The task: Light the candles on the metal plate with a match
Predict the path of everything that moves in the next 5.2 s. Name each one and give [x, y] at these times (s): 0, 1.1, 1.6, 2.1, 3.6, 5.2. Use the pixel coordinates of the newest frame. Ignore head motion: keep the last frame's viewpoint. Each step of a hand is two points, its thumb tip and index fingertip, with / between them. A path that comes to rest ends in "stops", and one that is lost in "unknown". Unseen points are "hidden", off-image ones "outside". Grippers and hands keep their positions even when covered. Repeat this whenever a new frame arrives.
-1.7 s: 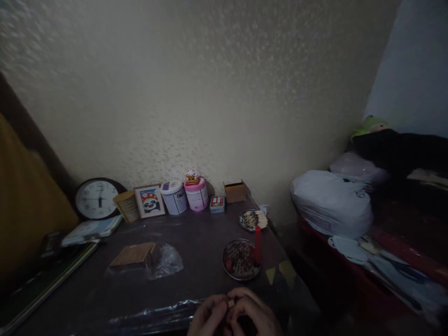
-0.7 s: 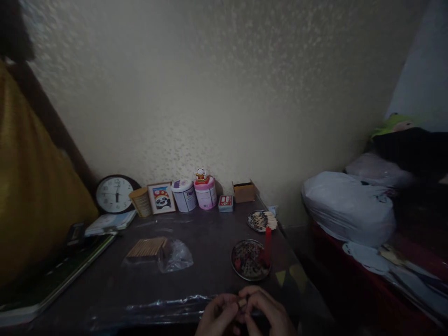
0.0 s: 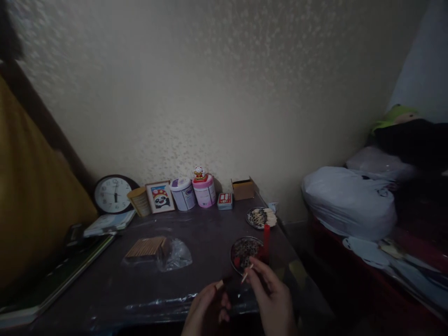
small matchbox: [223, 283] [225, 287] [187, 269] [184, 269] [185, 267] [182, 265]
wooden matchstick: [247, 273] [234, 290] [244, 274] [249, 272] [249, 274] [249, 263]
left hand: [214, 286]/[227, 289] [218, 292]/[226, 287] [179, 276]/[189, 273] [176, 274]/[184, 273] [181, 275]/[187, 269] [177, 272]/[184, 265]
right hand: [249, 269]/[247, 261] [244, 295]/[238, 297] [255, 268]/[249, 273] [261, 267]/[256, 267] [255, 268]/[252, 273] [257, 262]/[256, 263]

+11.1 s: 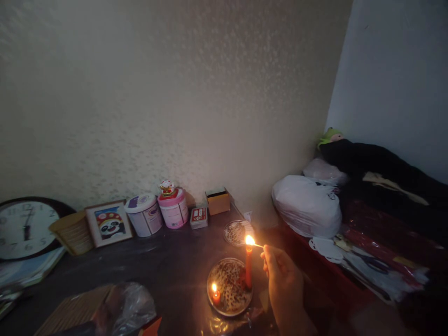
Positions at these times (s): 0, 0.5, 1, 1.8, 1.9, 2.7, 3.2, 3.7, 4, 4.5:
wooden matchstick: [258, 245] [256, 252] [252, 291] [299, 280] [254, 322] [253, 314] stops
right hand: [266, 248]/[263, 255] [265, 254]/[262, 263] [258, 288]/[261, 306] [281, 285]/[281, 319] [263, 303]/[271, 327] [255, 304]/[260, 324] [254, 304]/[260, 322] [255, 303]/[264, 326] stops

